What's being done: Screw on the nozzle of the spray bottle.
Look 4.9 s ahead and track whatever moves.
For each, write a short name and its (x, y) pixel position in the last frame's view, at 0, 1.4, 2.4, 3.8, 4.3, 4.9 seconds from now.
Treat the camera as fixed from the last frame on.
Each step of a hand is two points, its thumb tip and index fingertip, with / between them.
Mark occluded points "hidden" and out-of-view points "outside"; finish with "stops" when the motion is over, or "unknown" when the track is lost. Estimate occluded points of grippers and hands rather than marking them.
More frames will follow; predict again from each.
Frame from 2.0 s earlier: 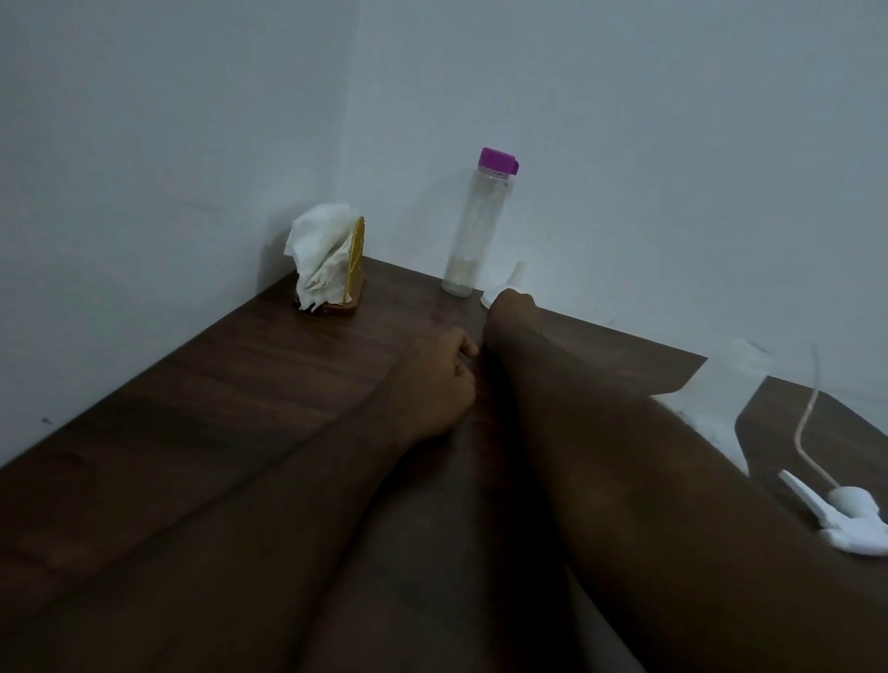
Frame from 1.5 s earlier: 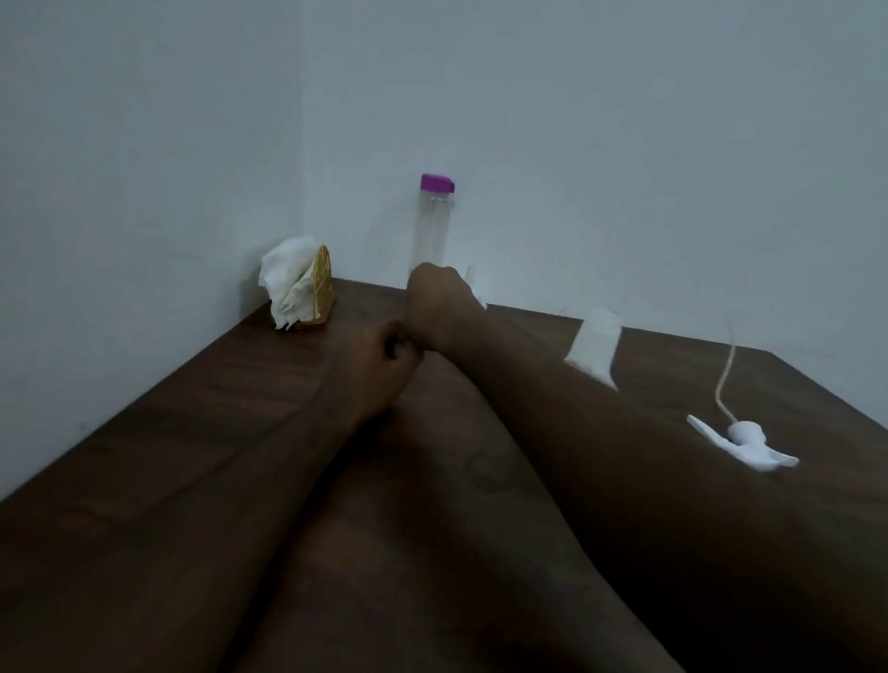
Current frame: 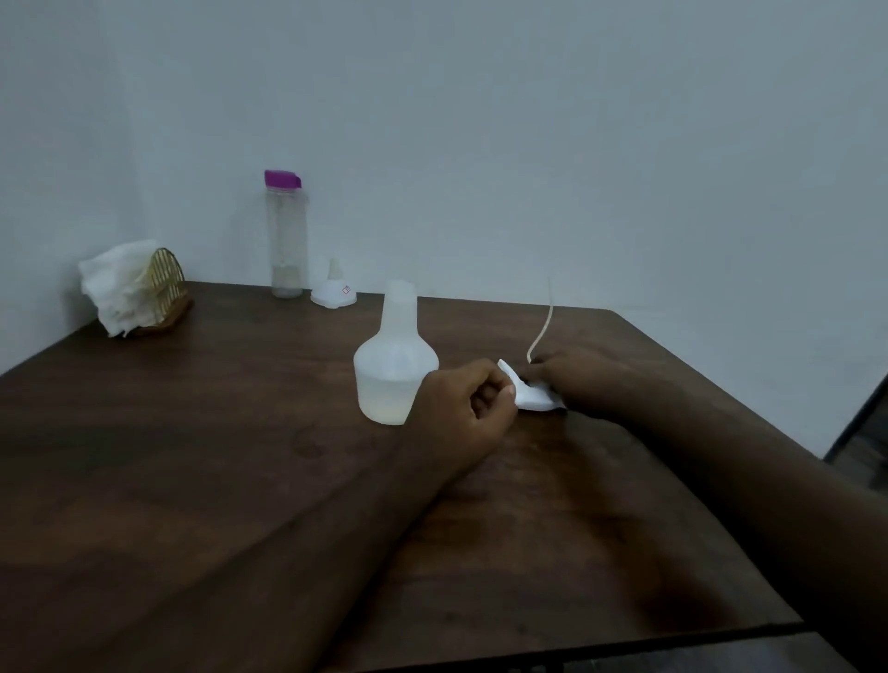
white trigger spray nozzle: (536, 393) (596, 215) (486, 207) (416, 259) (433, 257) (417, 253)
translucent spray bottle: (395, 366) (401, 366) (406, 366) (410, 384) (422, 385) (425, 383)
left hand: (510, 381)/(507, 388) (400, 340)/(375, 313) (416, 339)/(384, 277) (426, 339)/(365, 290) (442, 340)/(375, 289) (447, 342)/(371, 282)
right hand: (522, 385)/(520, 388) (584, 200)/(561, 212) (457, 227)/(446, 220) (391, 290)/(413, 279) (399, 282)/(411, 277) (409, 278)/(392, 292)

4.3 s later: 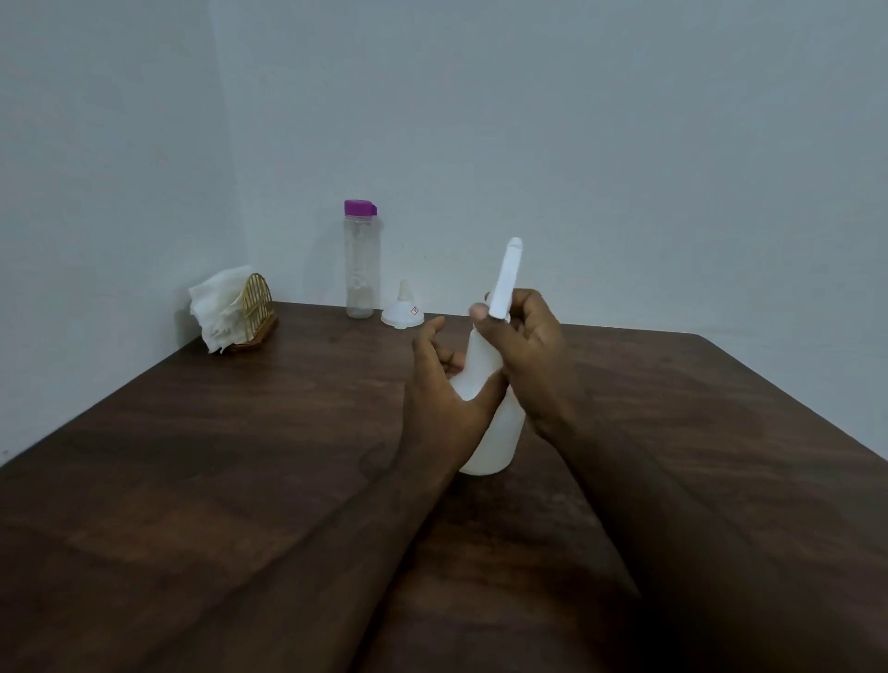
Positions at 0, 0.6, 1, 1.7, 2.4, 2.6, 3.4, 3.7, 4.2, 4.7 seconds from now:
white trigger spray nozzle: (505, 283) (489, 280) (488, 280) (467, 276) (472, 280) stops
left hand: (511, 367)/(445, 314) (517, 370)/(441, 307) (518, 359)/(450, 297) (501, 352)/(427, 296) stops
right hand: (469, 309)/(481, 302) (479, 304)/(462, 318) (480, 313)/(464, 320) (467, 318)/(469, 309) (458, 324)/(479, 314) (466, 327)/(470, 315) (471, 326)/(477, 318) (481, 323)/(470, 316) (465, 326)/(482, 317) (468, 323)/(472, 318)

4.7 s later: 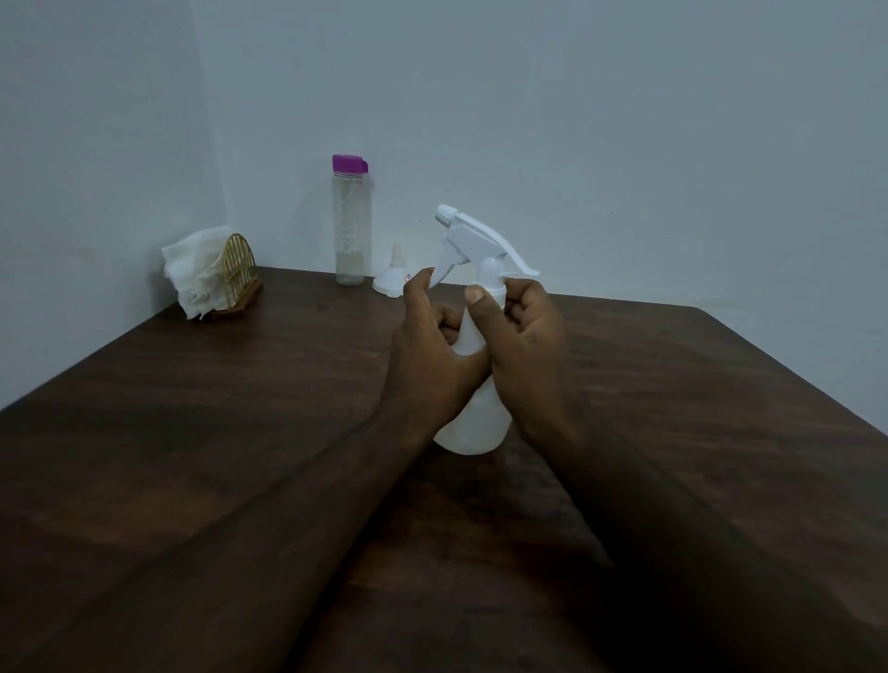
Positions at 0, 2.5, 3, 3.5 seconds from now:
white trigger spray nozzle: (480, 244) (512, 256) (501, 256) (514, 241)
translucent spray bottle: (475, 391) (489, 404) (480, 388) (483, 371)
right hand: (472, 288)/(476, 283) (484, 287)/(471, 312) (469, 307)/(470, 311) (505, 348)/(490, 318)

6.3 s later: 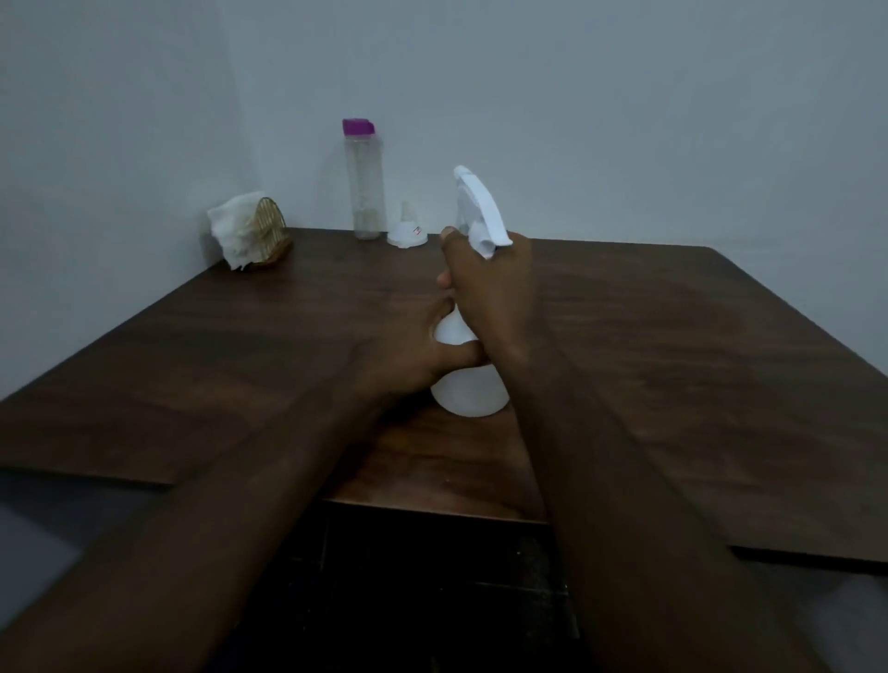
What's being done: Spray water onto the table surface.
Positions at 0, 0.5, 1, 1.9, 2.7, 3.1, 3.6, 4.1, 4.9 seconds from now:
white trigger spray nozzle: (479, 215) (490, 250) (509, 309) (575, 537) (592, 559) (584, 545) (573, 546) (573, 557) (568, 542)
translucent spray bottle: (469, 355) (468, 421) (467, 530) outside outside outside outside outside outside

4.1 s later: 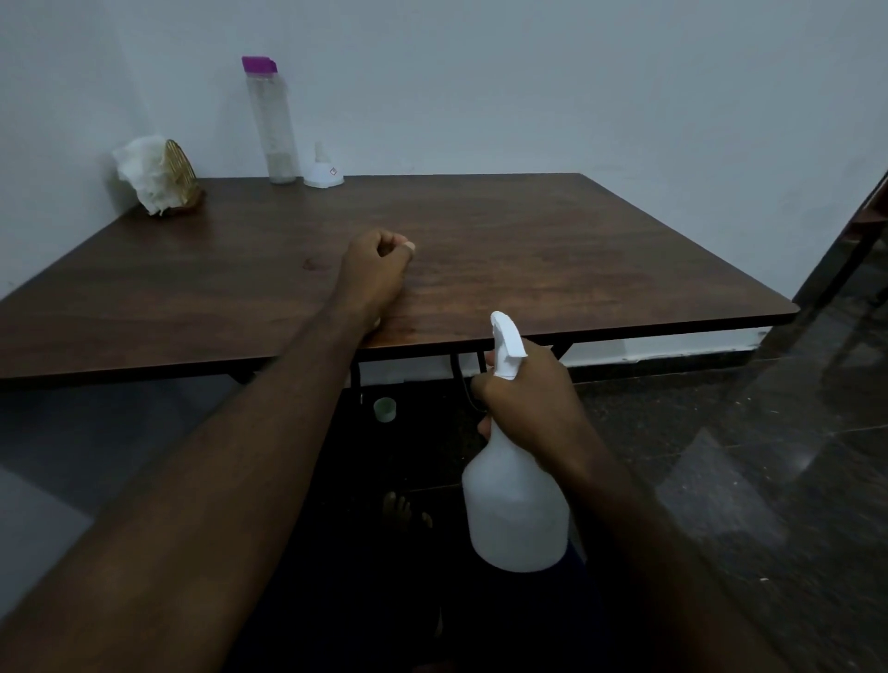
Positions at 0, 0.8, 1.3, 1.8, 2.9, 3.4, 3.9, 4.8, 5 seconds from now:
white trigger spray nozzle: (506, 346) (504, 336) (518, 339) (515, 339) (519, 346) (498, 308) (440, 99) (423, 123) (387, 98)
translucent spray bottle: (515, 501) (510, 493) (516, 495) (521, 496) (510, 503) (508, 474) (438, 258) (424, 256) (406, 228)
left hand: (408, 240)/(410, 241) (409, 243)/(409, 243) (408, 244)/(408, 243) (408, 247)/(409, 243) (406, 248)/(407, 243) (408, 249)/(410, 244) (381, 207)/(417, 243) (374, 203)/(414, 246) (368, 200)/(398, 230)
right hand: (488, 385)/(491, 374) (487, 378)/(487, 379) (489, 378)/(494, 370) (497, 380)/(498, 376) (490, 384)/(495, 378) (474, 354)/(479, 353) (417, 175)/(407, 140) (380, 274)/(426, 223) (375, 249)/(404, 207)

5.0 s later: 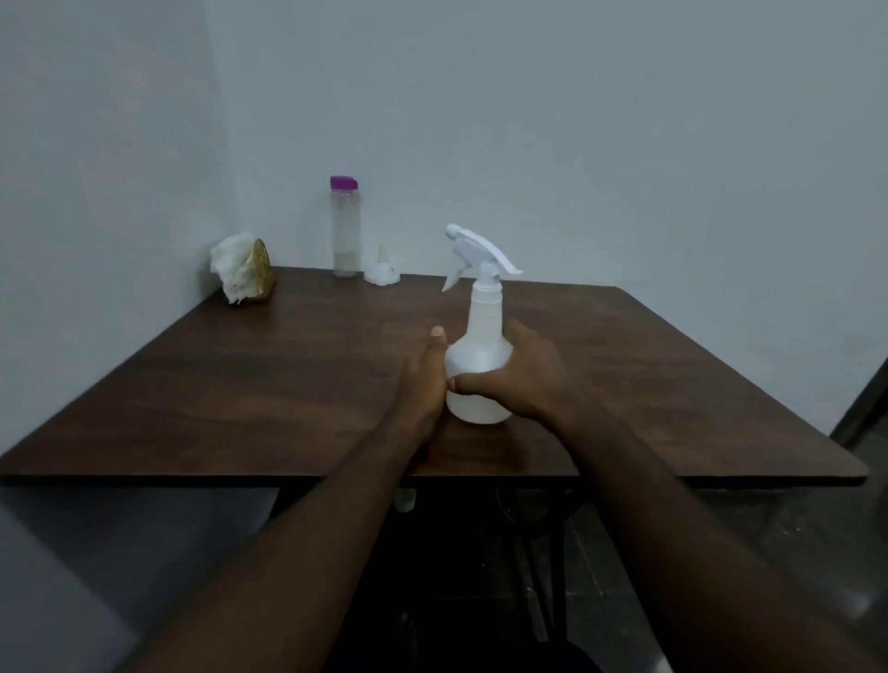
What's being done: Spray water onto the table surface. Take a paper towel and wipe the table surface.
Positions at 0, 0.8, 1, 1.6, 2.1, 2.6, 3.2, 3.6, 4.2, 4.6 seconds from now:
white trigger spray nozzle: (480, 255) (439, 198) stops
translucent spray bottle: (480, 361) (443, 260) stops
left hand: (442, 325)/(463, 350) (421, 281)/(421, 292) (424, 289)/(424, 294) (421, 293)/(421, 291) (420, 293)/(420, 293) (386, 285)/(387, 291) (256, 274)/(219, 260) (243, 265)/(231, 265) (227, 262)/(233, 277) (226, 261)/(233, 277)
right hand: (449, 379)/(476, 337) (430, 266)/(446, 241) (430, 264)/(445, 242) (432, 265)/(445, 241) (431, 271)/(466, 247) (394, 300)/(401, 288) (266, 281)/(268, 289) (266, 276)/(265, 284) (233, 273)/(244, 289) (238, 271)/(240, 287)

